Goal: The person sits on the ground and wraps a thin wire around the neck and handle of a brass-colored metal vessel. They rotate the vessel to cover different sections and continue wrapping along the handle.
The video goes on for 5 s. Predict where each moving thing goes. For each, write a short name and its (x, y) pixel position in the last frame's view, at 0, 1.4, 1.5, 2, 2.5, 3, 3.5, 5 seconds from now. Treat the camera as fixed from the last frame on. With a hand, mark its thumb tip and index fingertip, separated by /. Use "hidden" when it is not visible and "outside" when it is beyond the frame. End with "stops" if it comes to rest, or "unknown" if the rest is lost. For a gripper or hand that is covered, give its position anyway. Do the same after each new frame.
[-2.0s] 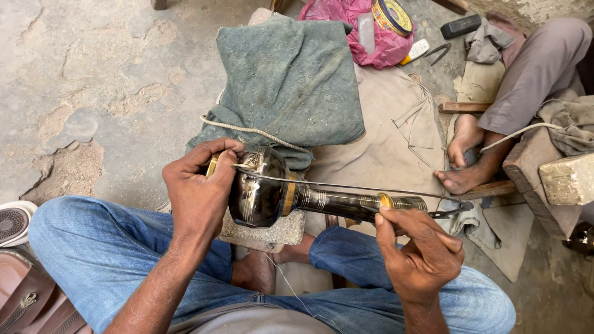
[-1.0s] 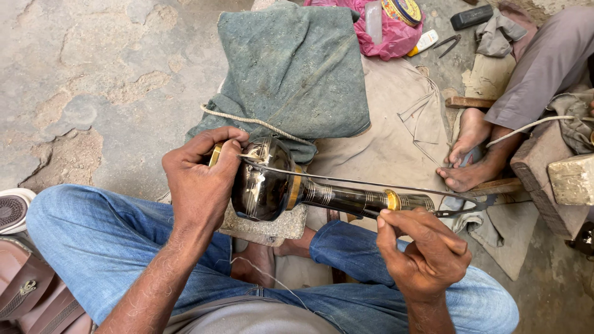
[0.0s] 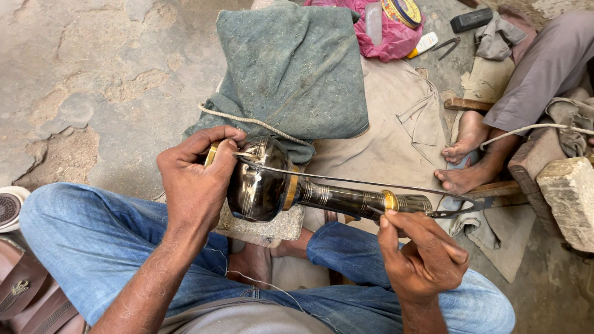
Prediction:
black and brass metal ewer: (312, 194) (310, 200) (308, 201) (315, 198) (309, 202) (310, 202) (304, 206) (301, 216)
thin metal engraving tool: (416, 231) (410, 244) (415, 246) (429, 240) (420, 250) (421, 247) (420, 257) (411, 284)
left hand: (227, 143)/(237, 133) (225, 149)/(235, 139) (222, 151)/(232, 140) (231, 148)/(239, 137) (224, 151)/(235, 139) (226, 150)/(236, 139) (223, 154)/(233, 142) (219, 164)/(229, 154)
right hand: (383, 216)/(393, 211) (382, 227)/(392, 225) (386, 227)/(397, 226) (396, 221)/(407, 216) (389, 233)/(398, 230) (391, 228)/(404, 223) (391, 234)/(402, 233) (387, 271)/(400, 273)

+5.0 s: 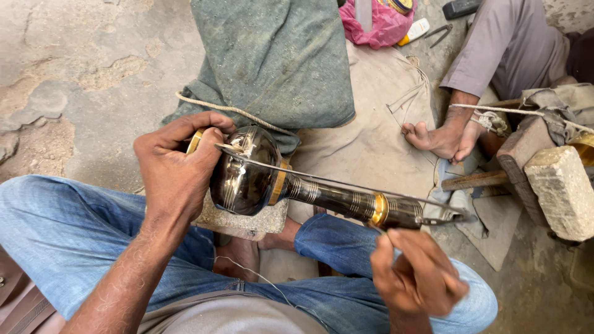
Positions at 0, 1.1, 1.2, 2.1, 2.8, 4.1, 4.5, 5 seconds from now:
black and brass metal ewer: (301, 189) (281, 231) (285, 238) (140, 289) (35, 315) (130, 290) (133, 292) (139, 282)
thin metal engraving tool: (413, 252) (330, 248) (333, 252) (175, 198) outside (94, 271) (92, 281) (94, 264)
left hand: (214, 135)/(224, 125) (175, 220)/(182, 205) (172, 232)/(181, 215) outside outside outside outside outside
right hand: (388, 241)/(402, 242) (316, 239)/(325, 212) (321, 244)/(329, 210) (154, 202)/(165, 195) outside (20, 282)/(15, 266) (26, 295)/(14, 282) (26, 272)/(23, 255)

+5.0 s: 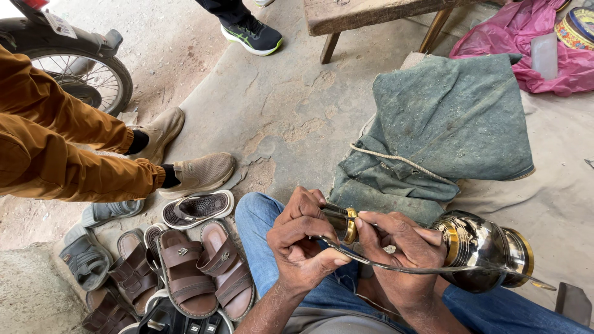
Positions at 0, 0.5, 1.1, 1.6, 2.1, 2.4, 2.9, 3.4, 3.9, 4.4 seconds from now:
black and brass metal ewer: (432, 239) (439, 242) (444, 238) (447, 238) (445, 238) (447, 238) (447, 237) (450, 238) (448, 234) (460, 232)
thin metal engraving tool: (395, 226) (402, 231) (404, 226) (406, 227) (411, 236) (408, 225) (400, 220) (406, 228) (407, 279) (526, 217)
left hand: (348, 264)/(334, 238) (351, 265)/(339, 240) (359, 260)/(344, 236) (360, 261)/(345, 237) (365, 261)/(349, 237) (365, 261)/(349, 236) (361, 258)/(345, 235) (365, 260)/(348, 234) (368, 244)/(352, 225) (452, 224)/(433, 189)
right hand: (359, 223)/(365, 212) (363, 228)/(367, 217) (367, 223)/(373, 210) (368, 225)/(372, 214) (370, 230)/(378, 218) (370, 220)/(375, 209) (364, 218)/(367, 207) (365, 226)/(373, 214) (369, 282)/(376, 273) (497, 234)/(513, 214)

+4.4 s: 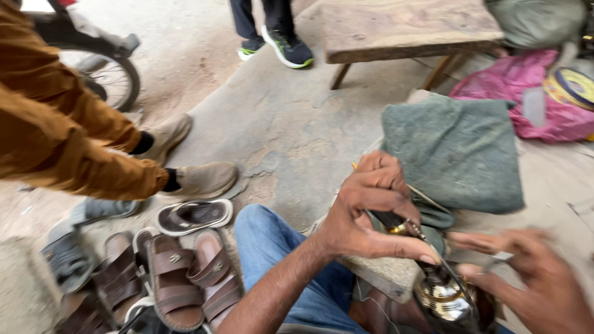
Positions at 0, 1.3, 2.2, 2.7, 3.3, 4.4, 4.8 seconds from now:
black and brass metal ewer: (430, 269) (456, 265) (433, 310) (389, 325) (383, 319) (385, 318) (388, 316)
thin metal engraving tool: (497, 260) (548, 255) (538, 240) (592, 284) (519, 254) (505, 236) (497, 231)
left hand: (423, 260)/(408, 224) (456, 285)/(462, 269) (445, 314)/(451, 295) (400, 321)/(420, 328) (391, 303)/(421, 318) (393, 300)/(422, 314) (396, 301)/(425, 314)
right hand: (469, 273)/(485, 256) (528, 225)/(543, 226) (509, 236)/(523, 225) (543, 279)/(569, 264) (488, 263)/(488, 249) (482, 251)/(479, 242) (473, 247)/(471, 237)

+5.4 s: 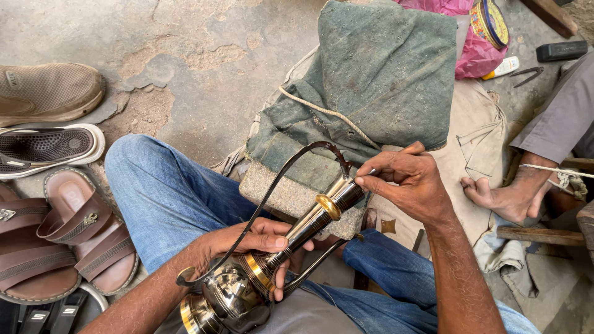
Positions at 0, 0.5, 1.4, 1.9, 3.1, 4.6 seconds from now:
black and brass metal ewer: (275, 256) (277, 256) (280, 254) (350, 251) (332, 259) (313, 252)
thin metal engraving tool: (385, 165) (392, 168) (410, 180) (488, 224) (423, 184) (393, 162)
left hand: (284, 241)/(312, 248) (286, 241)/(313, 248) (287, 241)/(315, 249) (366, 237)/(369, 226) (342, 245)/(344, 225) (317, 237)/(332, 227)
right hand: (362, 184)/(362, 172) (366, 186)/(368, 176) (381, 195)/(384, 186) (461, 223)/(481, 222) (382, 173)/(396, 168) (368, 158)/(377, 150)

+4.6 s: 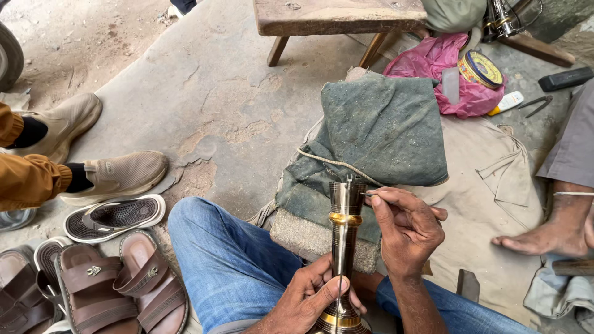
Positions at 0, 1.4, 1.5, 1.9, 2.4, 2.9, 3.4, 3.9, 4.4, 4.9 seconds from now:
black and brass metal ewer: (341, 292) (360, 306) (360, 305) (363, 306) (367, 309) (376, 310) (376, 310) (346, 305) (335, 301) (336, 304)
thin metal engraving tool: (401, 202) (422, 278) (421, 278) (425, 282) (427, 315) (440, 286) (437, 289) (405, 273) (384, 264) (385, 275)
left hand: (341, 276)/(357, 268) outside/(365, 270) outside/(365, 272) outside/(369, 270) outside/(376, 282) outside/(380, 273) outside/(379, 275) outside/(360, 281) outside/(348, 307) outside/(350, 296)
right hand: (379, 201)/(385, 194) (387, 270)/(396, 261) (388, 269)/(395, 261) (392, 275)/(399, 269) (392, 304)/(402, 303) (401, 272)/(409, 267) (397, 277)/(405, 271) (380, 273)/(385, 264) (359, 262)/(364, 255) (357, 273)/(360, 268)

